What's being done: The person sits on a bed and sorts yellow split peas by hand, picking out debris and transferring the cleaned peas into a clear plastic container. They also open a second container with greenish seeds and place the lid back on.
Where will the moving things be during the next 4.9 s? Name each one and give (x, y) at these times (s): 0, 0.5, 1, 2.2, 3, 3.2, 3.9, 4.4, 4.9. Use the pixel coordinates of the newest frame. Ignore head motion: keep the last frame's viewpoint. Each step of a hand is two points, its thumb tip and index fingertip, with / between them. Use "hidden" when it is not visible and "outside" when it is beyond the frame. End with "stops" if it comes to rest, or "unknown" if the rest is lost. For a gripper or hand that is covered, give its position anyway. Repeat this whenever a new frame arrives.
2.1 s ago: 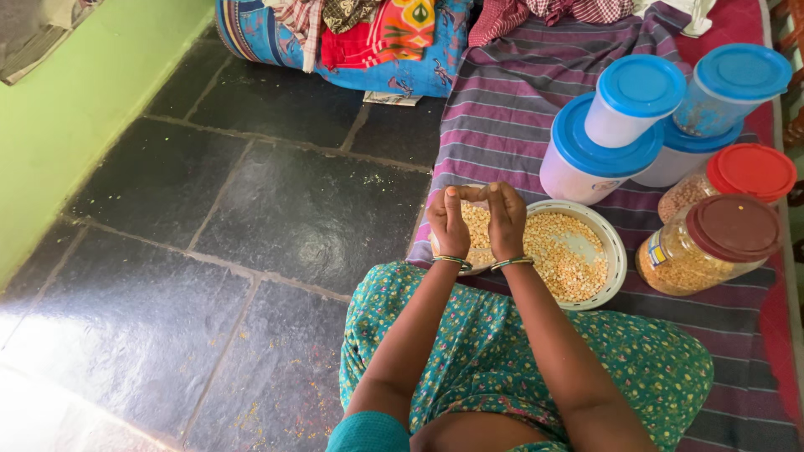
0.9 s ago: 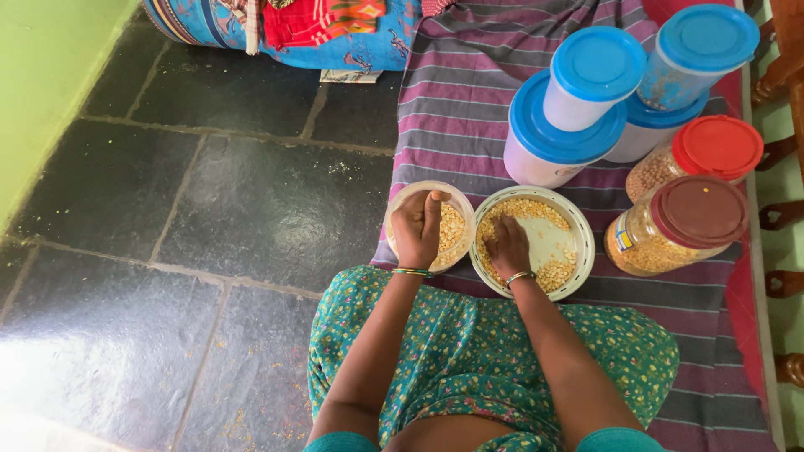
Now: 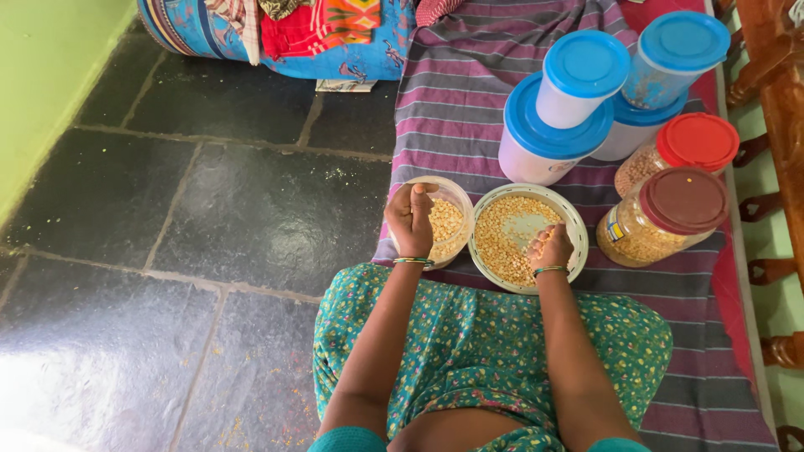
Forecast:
yellow split peas: (539, 245) (498, 188) (462, 192) (520, 226) (520, 226) (520, 226) (520, 226) (514, 237) (542, 248)
left hand: (418, 183)/(433, 190) (381, 192)/(406, 174) (380, 190)/(404, 174) (378, 193)/(402, 176) (374, 192)/(399, 178) (376, 192)/(402, 180) (380, 189)/(404, 179) (382, 185)/(406, 176) (386, 188)/(410, 176)
right hand: (564, 218)/(550, 228) (520, 144)/(506, 166) (481, 146)/(475, 169) (507, 158)/(498, 176) (505, 261)/(516, 234) (505, 244)/(501, 227) (497, 230)/(513, 208) (501, 233)/(509, 236) (559, 224)/(547, 238)

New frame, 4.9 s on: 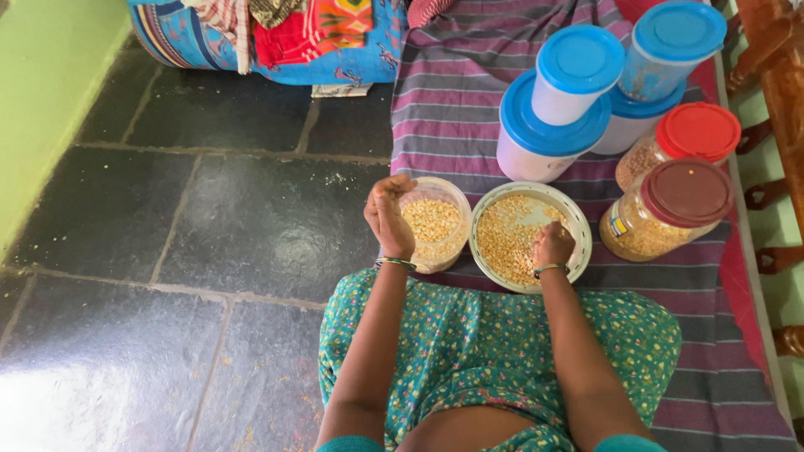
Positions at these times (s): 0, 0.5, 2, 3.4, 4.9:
yellow split peas: (538, 241) (491, 185) (541, 240) (541, 240) (514, 237)
left hand: (377, 192)/(401, 178) (377, 193)/(401, 178) (376, 196)/(401, 181) (369, 201)/(394, 185) (513, 244)/(504, 223)
right hand: (555, 216)/(544, 230) (503, 142)/(492, 167) (444, 173)/(441, 188) (494, 248)/(494, 224) (521, 227)/(520, 218)

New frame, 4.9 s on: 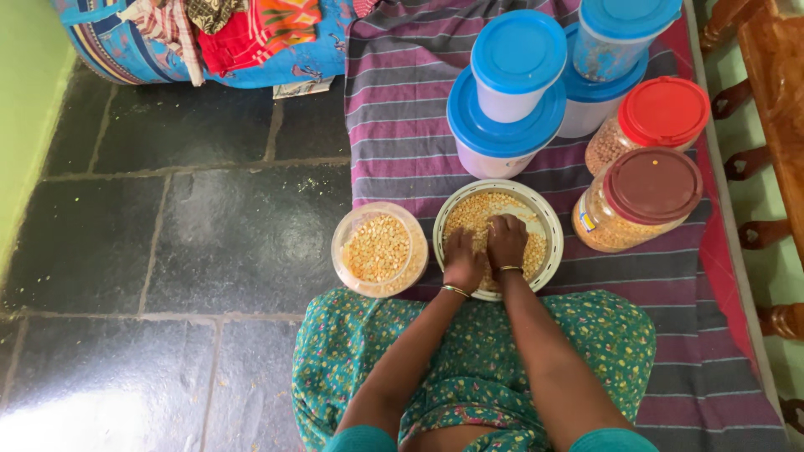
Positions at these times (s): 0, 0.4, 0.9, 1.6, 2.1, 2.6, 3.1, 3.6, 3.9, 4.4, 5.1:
yellow split peas: (485, 239) (487, 234) (493, 243) (416, 188) (380, 191) (379, 196) (380, 198) stops
left hand: (482, 248)/(472, 226) (489, 224)/(479, 208) (459, 223)/(486, 220) (365, 166)/(403, 155) (330, 178)/(364, 161) (325, 182)/(357, 167) (327, 185)/(359, 171) (328, 188)/(360, 173) stops
right hand: (492, 226)/(491, 216) (484, 219)/(485, 205) (524, 224)/(503, 218) (451, 152)/(419, 153) (412, 149)/(389, 149) (414, 148)/(387, 148) (416, 153)/(389, 153) (417, 157)/(388, 157) stops

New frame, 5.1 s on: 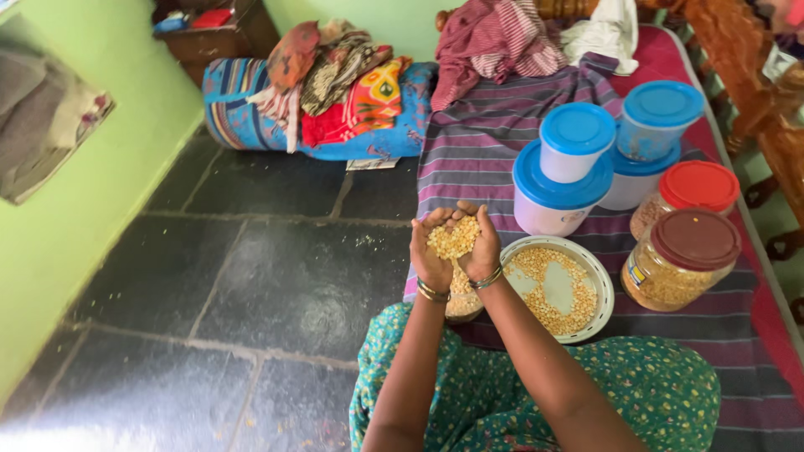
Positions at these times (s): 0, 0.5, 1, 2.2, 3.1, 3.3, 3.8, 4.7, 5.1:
yellow split peas: (454, 237) (449, 240) (450, 241) (453, 243) (464, 244) (464, 246) (536, 276) stops
left hand: (412, 224)/(440, 214) (408, 225)/(435, 216) (409, 222)/(437, 216) (398, 228)/(432, 216) (394, 229)/(431, 213) (397, 230)/(439, 212) (405, 228)/(443, 213) stops
right hand: (487, 208)/(463, 207) (481, 209)/(461, 208) (480, 210)/(461, 210) (483, 209)/(463, 215) (490, 211)/(470, 223) (490, 212)/(471, 222) (486, 213)/(471, 226) (555, 278)/(550, 281) (514, 312)/(504, 302)

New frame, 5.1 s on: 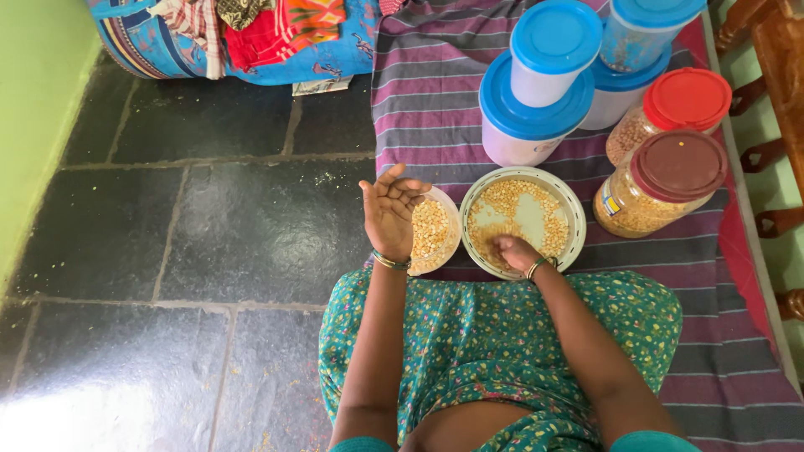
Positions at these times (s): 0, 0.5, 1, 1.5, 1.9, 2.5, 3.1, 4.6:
yellow split peas: (513, 216) (513, 216) (513, 216) (513, 216) (513, 216) (513, 216) (510, 214) (534, 230)
left hand: (360, 185)/(401, 169) (364, 185)/(403, 171) (369, 181)/(408, 170) (369, 181)/(407, 170) (371, 180)/(408, 169) (370, 178)/(401, 162) (507, 221)/(478, 209) (488, 210)/(520, 207)
right hand: (491, 247)/(480, 237) (514, 220)/(510, 206) (485, 221)/(500, 186) (502, 224)/(499, 218) (532, 236)/(547, 223) (529, 218)/(538, 199) (505, 226)/(528, 196) (570, 214)/(545, 205)

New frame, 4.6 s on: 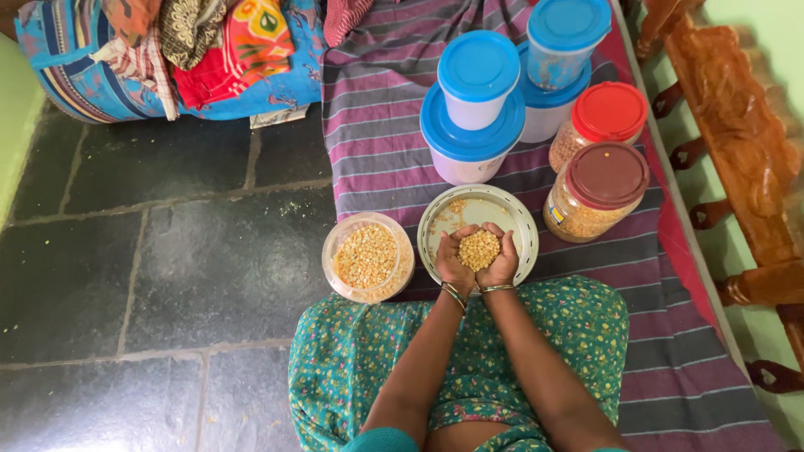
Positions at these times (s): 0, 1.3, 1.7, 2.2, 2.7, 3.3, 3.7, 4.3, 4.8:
yellow split peas: (479, 249) (360, 210) (361, 213) (361, 214) (361, 216) (365, 218) (368, 220) (379, 208) (379, 213)
left hand: (439, 232)/(469, 226) (308, 201)/(335, 185) (308, 205)/(335, 188) (302, 210)/(331, 190) (296, 212)/(328, 191) (299, 212)/(328, 193) (298, 212)/(329, 192) (292, 221)/(333, 186) (284, 225)/(319, 190)
right hand: (514, 228)/(491, 222) (382, 174)/(363, 174) (386, 175)/(364, 175) (389, 175)/(365, 179) (392, 174)/(368, 181) (394, 172)/(369, 184) (396, 172)/(377, 188) (404, 172)/(378, 187) (403, 173)/(377, 192)

